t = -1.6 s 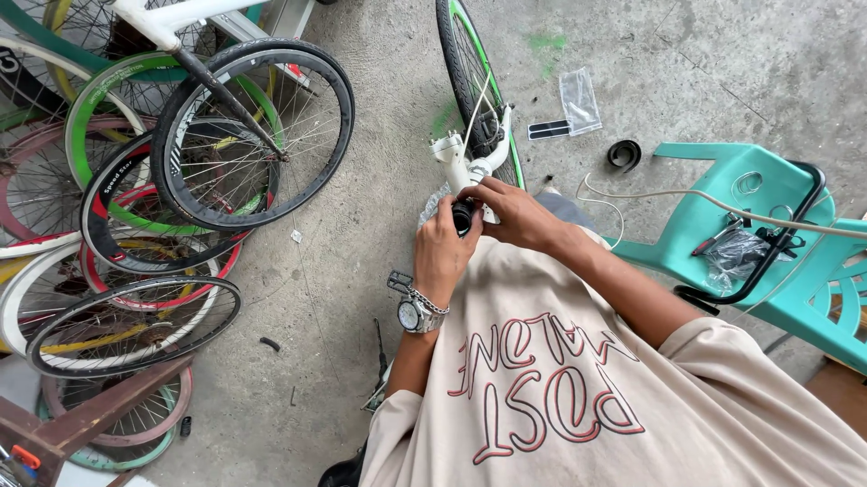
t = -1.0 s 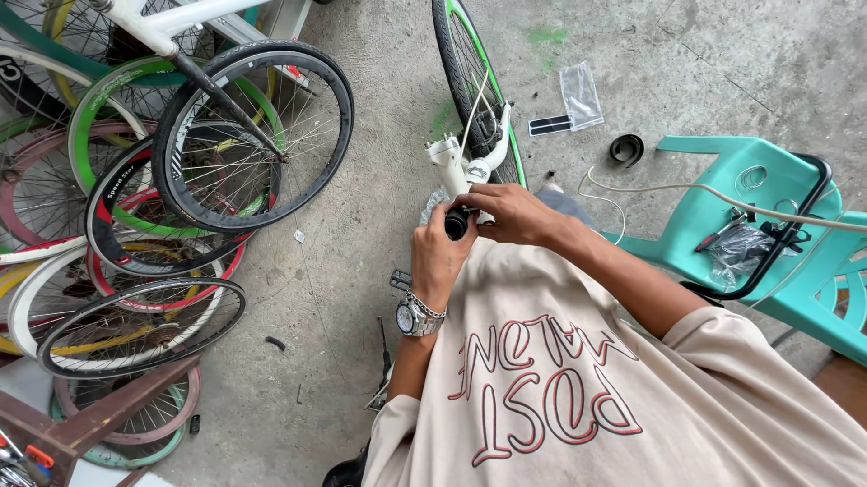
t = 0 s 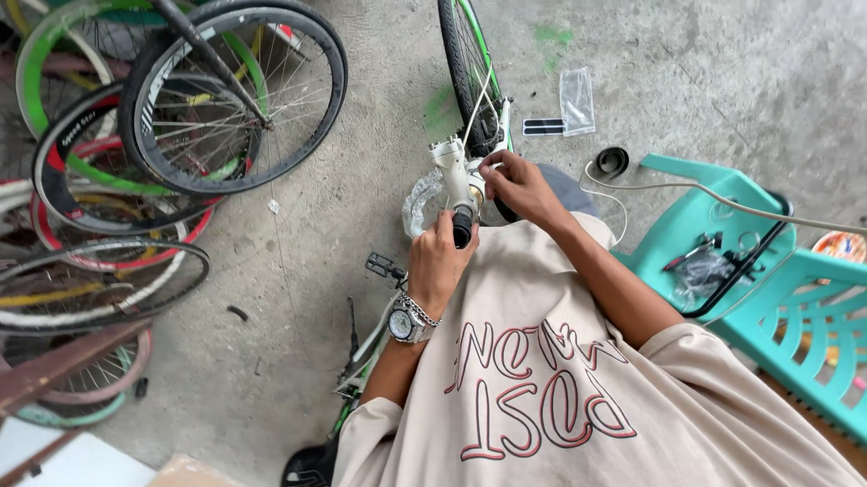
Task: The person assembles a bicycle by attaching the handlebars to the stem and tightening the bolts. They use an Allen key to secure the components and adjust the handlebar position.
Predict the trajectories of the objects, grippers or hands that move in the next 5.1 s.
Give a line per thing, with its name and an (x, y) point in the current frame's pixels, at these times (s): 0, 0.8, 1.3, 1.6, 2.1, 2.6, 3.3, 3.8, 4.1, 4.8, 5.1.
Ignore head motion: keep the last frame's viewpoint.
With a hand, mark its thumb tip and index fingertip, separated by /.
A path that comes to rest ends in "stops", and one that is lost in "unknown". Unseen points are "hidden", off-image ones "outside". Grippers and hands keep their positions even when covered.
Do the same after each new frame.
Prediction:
white bicycle with green rims: (477, 183) (436, 242) (413, 250) (414, 246) (412, 244) (399, 255) (385, 264) (383, 261) (379, 255) (375, 261) (377, 264)
white handlebar stem: (454, 172) (453, 183) (450, 181) (451, 179) (450, 177) (432, 189) (440, 187) (425, 192) (419, 191) stops
black headset spacers: (462, 229) (381, 223) (423, 187) (421, 184) (418, 178) (399, 198) (418, 162) (397, 180) (390, 183) (379, 197) (386, 189)
left hand: (478, 228)/(455, 217) (384, 202)/(389, 208) (427, 164)/(428, 167) (427, 162)/(430, 164) (426, 156)/(429, 154) (399, 174)/(406, 174) (433, 150)/(431, 147) (407, 162)/(407, 157) (401, 163)/(403, 158) (386, 176)/(392, 172) (394, 166)/(394, 162)
right hand: (482, 170)/(478, 168) (425, 165)/(423, 151) (429, 159)/(433, 159) (432, 155)/(434, 158) (432, 153)/(435, 156) (408, 169)/(406, 169) (438, 152)/(440, 151) (412, 166)/(419, 166) (405, 167)/(411, 169) (389, 175)/(394, 174) (398, 170)/(405, 171)

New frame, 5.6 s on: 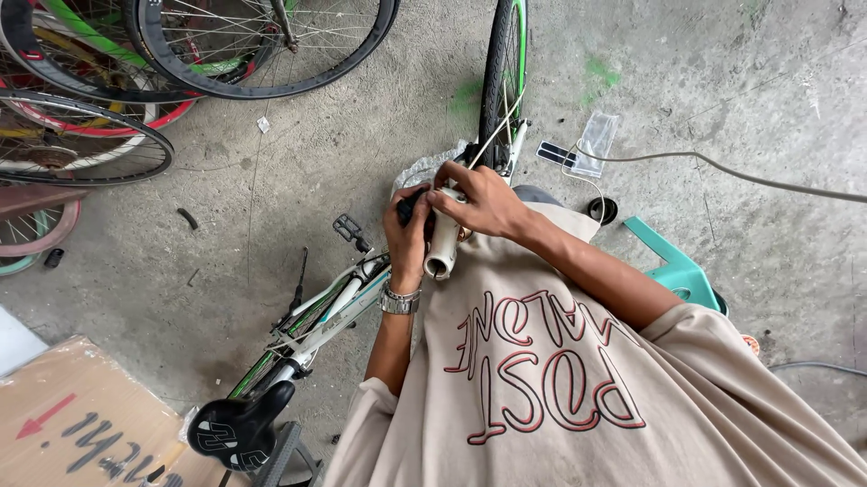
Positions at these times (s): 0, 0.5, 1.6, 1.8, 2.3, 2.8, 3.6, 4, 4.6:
white bicycle with green rims: (385, 279) (384, 270) (382, 274) (381, 274) (368, 282) (337, 337) (394, 292) (403, 294) (401, 292)
white handlebar stem: (444, 237) (437, 233) (458, 254) (452, 250) (423, 246) (395, 293) (542, 222) (535, 240) (516, 256)
black headset spacers: (408, 208) (395, 215) (456, 210) (438, 209) (382, 231) (348, 256) (433, 266) (441, 267) (443, 263)
left hand: (426, 190)/(428, 185) (410, 196)/(412, 192) (480, 216)/(478, 193) (459, 206)/(458, 188) (394, 207)/(399, 205) (355, 237)/(358, 220) (452, 265)/(432, 245) stops
right hand: (431, 200)/(436, 190) (414, 198)/(422, 189) (478, 235)/(482, 215) (462, 221)/(469, 210) (386, 215)/(408, 221) (351, 272)/(387, 255) (562, 169)/(546, 186) (546, 191)/(545, 207) (470, 272)/(487, 258)

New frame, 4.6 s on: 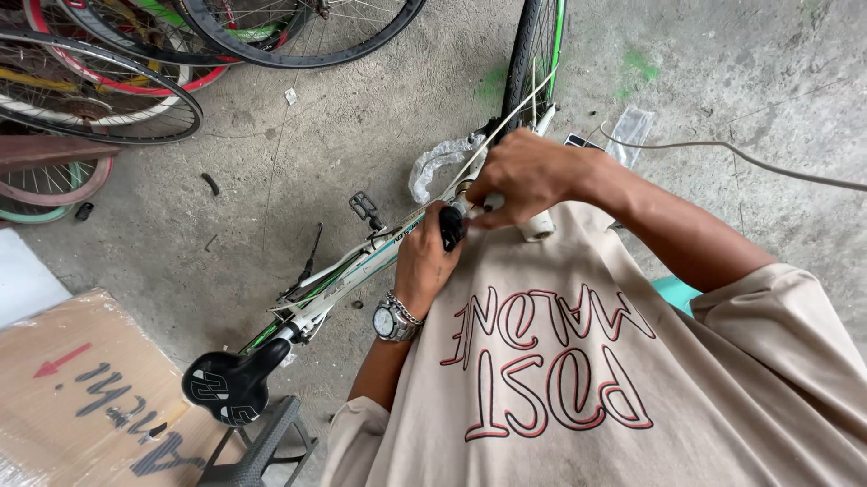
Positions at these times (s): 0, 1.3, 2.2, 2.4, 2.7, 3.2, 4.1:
white bicycle with green rims: (402, 239) (381, 238) (383, 232) stops
white handlebar stem: (528, 214) (507, 210) (519, 198) (521, 200) (530, 189) (520, 200) (525, 192)
left hand: (465, 232)/(445, 202) (465, 230)/(440, 196) (464, 230)/(443, 200) (469, 227)/(445, 195) (469, 224)/(442, 197) (473, 221)/(440, 199) (483, 224)/(438, 188)
right hand: (477, 226)/(497, 216) (447, 235)/(461, 220) (462, 208)/(479, 200) (460, 213)/(476, 202) (473, 194)/(488, 186) (453, 213)/(477, 204) (462, 199)/(482, 188)

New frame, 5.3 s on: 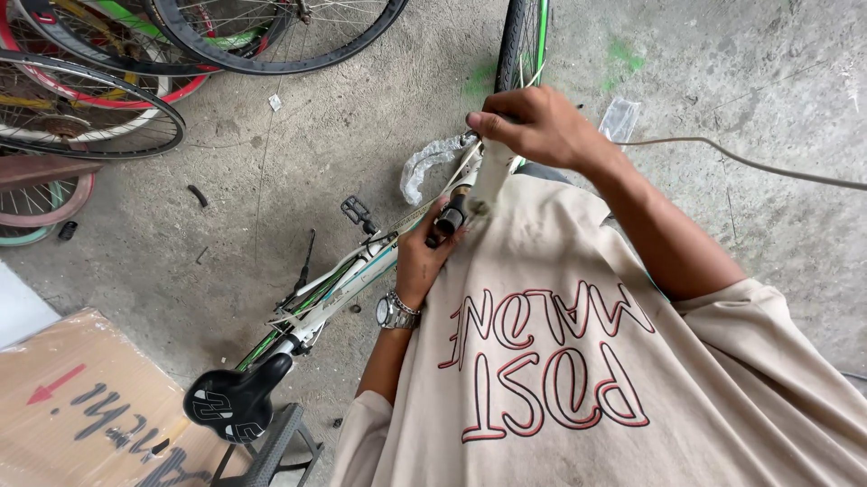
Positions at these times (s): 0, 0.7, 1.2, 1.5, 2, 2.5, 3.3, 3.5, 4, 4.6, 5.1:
white bicycle with green rims: (396, 246) (395, 245) (387, 250) (411, 226) (404, 234) (418, 211) (406, 235) (407, 235) (425, 232) (451, 218) (446, 247)
white handlebar stem: (490, 173) (455, 213) (454, 216) (455, 214) (468, 192) (460, 200) (473, 192) (477, 191) (476, 200) (477, 222) (498, 260)
folding Allen key set: (435, 237) (414, 262) (420, 261) (385, 238) (390, 219) (394, 200) hidden hidden hidden hidden hidden
left hand: (463, 233)/(443, 196) (453, 249)/(421, 217) (461, 251)/(426, 222) (399, 207)/(400, 202) (450, 153)/(456, 168) (359, 173)/(395, 184) (428, 162)/(446, 184) (432, 163)/(446, 190) (428, 170)/(449, 194) (442, 179)/(457, 209) (470, 223)/(466, 246)
right hand: (470, 120)/(500, 144) (461, 163)/(481, 194) (440, 189)/(456, 184) (451, 186)/(454, 176) (458, 180)/(467, 167) (458, 176)/(465, 169) (520, 111)/(480, 132) (535, 151)/(523, 126) (533, 164)/(529, 127) (522, 174)/(528, 148) (526, 200)/(534, 178)

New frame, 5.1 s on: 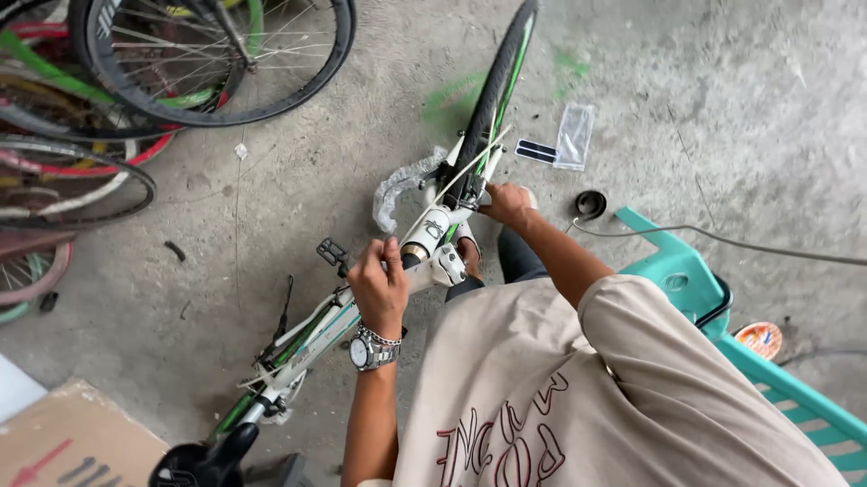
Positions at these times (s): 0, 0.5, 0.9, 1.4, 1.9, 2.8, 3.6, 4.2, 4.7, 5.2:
white bicycle with green rims: (393, 268) (416, 272) (424, 272) (400, 261) (414, 258) (435, 226) (401, 256) (418, 243) (431, 245) (426, 255)
white handlebar stem: (428, 272) (454, 285) (469, 275) (439, 257) (447, 252) (429, 220) (438, 229) (432, 207) (409, 214) (411, 203)
black headset spacers: hidden (433, 269) (448, 258) (413, 245) (424, 242) hidden hidden hidden (435, 254) (427, 245)
left hand: (389, 238)/(393, 262) (413, 257)/(419, 278) (395, 253)/(416, 265) (344, 238)/(385, 255) (344, 283)/(368, 270) (482, 210)/(468, 221) (478, 197)/(464, 211) (467, 193)/(481, 203) (468, 200)/(480, 205) (474, 202)/(483, 208)
right hand: (477, 211)/(483, 190) (502, 118)/(473, 74) (541, 100)/(540, 71) (574, 149)/(577, 132) (569, 145)/(571, 130) (573, 154)/(545, 138) (411, 288)/(402, 293) (432, 263)/(424, 250) (421, 274)/(430, 260) (411, 260)/(424, 249)

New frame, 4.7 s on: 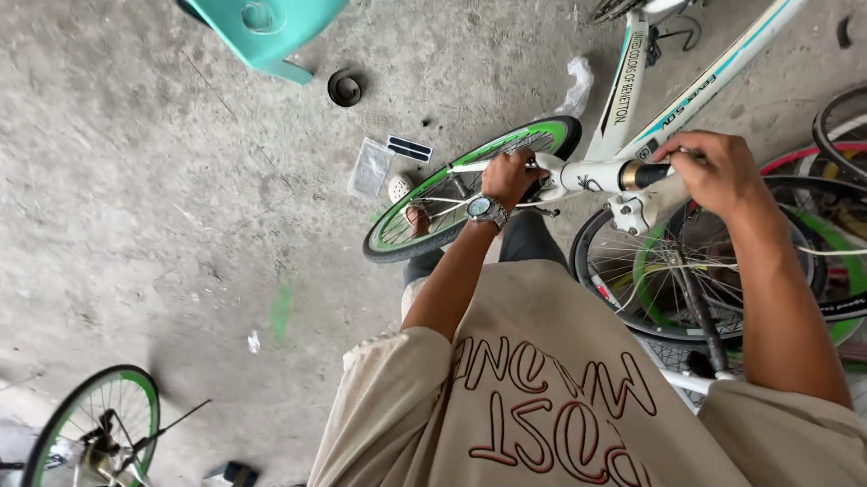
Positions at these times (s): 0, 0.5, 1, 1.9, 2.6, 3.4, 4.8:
white bicycle with green rims: (623, 152) (628, 134) (623, 133) (611, 132) (596, 142) (589, 140) (724, 136)
white handlebar stem: (653, 203) (639, 204) (656, 206) (668, 214) (659, 219) (665, 218) (621, 197)
folding Allen key set: (526, 162) (524, 168) (525, 168) (506, 165) (502, 168) (492, 159) (757, 170)
left hand: (549, 174)/(530, 160) (544, 173)/(530, 161) (542, 172)/(533, 159) (539, 170)/(531, 170) (534, 173)/(531, 170) (522, 156)/(524, 162) (759, 186)/(780, 152)

